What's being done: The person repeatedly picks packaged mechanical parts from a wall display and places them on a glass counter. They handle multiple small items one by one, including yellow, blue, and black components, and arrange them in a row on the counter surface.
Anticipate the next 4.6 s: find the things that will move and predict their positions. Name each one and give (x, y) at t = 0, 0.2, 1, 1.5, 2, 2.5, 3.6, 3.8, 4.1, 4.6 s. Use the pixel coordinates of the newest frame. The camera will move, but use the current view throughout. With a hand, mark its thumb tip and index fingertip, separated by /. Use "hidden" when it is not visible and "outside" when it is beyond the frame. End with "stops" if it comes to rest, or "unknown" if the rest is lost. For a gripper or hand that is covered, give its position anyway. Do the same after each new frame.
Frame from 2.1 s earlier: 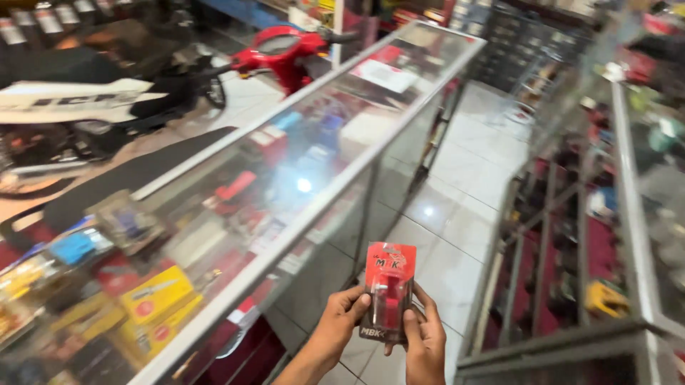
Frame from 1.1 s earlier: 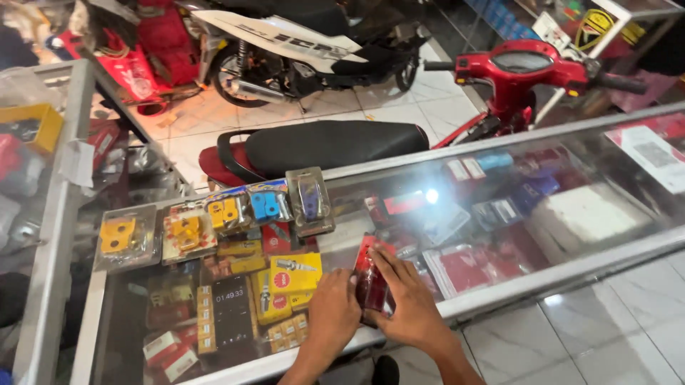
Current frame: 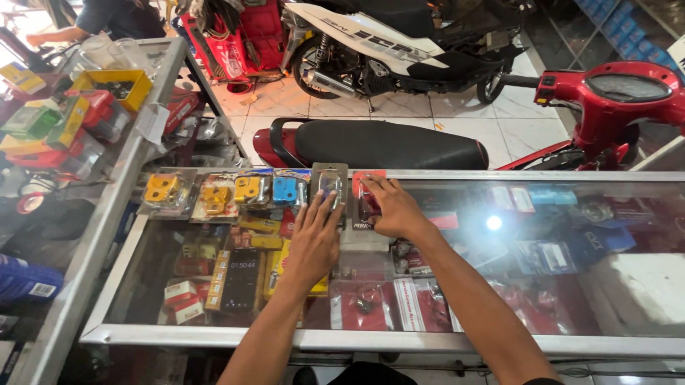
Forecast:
left hand: (336, 231)/(341, 203) (335, 232)/(340, 204) (345, 268)/(356, 249) (378, 374)/(391, 362) outside outside unknown
right hand: (371, 222)/(363, 179) (370, 223)/(362, 179) (374, 266)/(380, 230) outside outside unknown

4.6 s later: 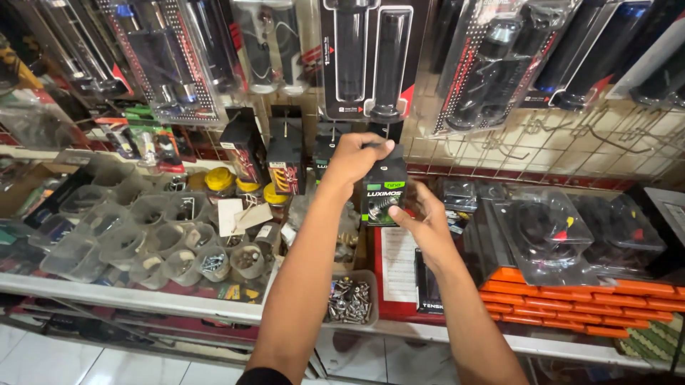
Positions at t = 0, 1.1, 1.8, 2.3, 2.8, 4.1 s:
black and green Luximos box: (384, 192) (370, 303) outside outside hidden hidden
left hand: (392, 145)/(392, 146) (399, 341)/(361, 303) outside unknown
right hand: (388, 212)/(395, 182) (403, 323)/(386, 286) outside outside unknown

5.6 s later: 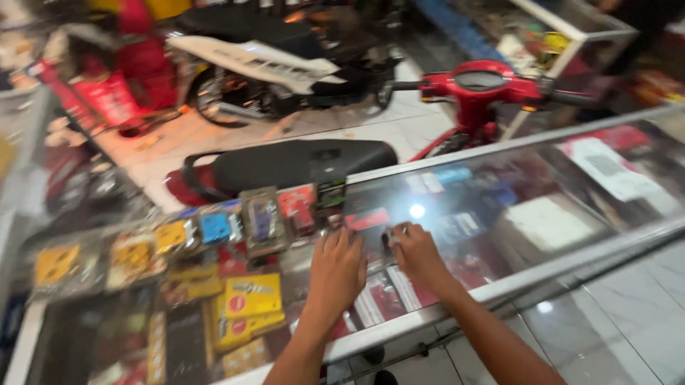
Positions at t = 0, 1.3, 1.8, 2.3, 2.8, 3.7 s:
left hand: (363, 261)/(360, 237) outside unknown
right hand: (396, 246)/(388, 230) outside unknown

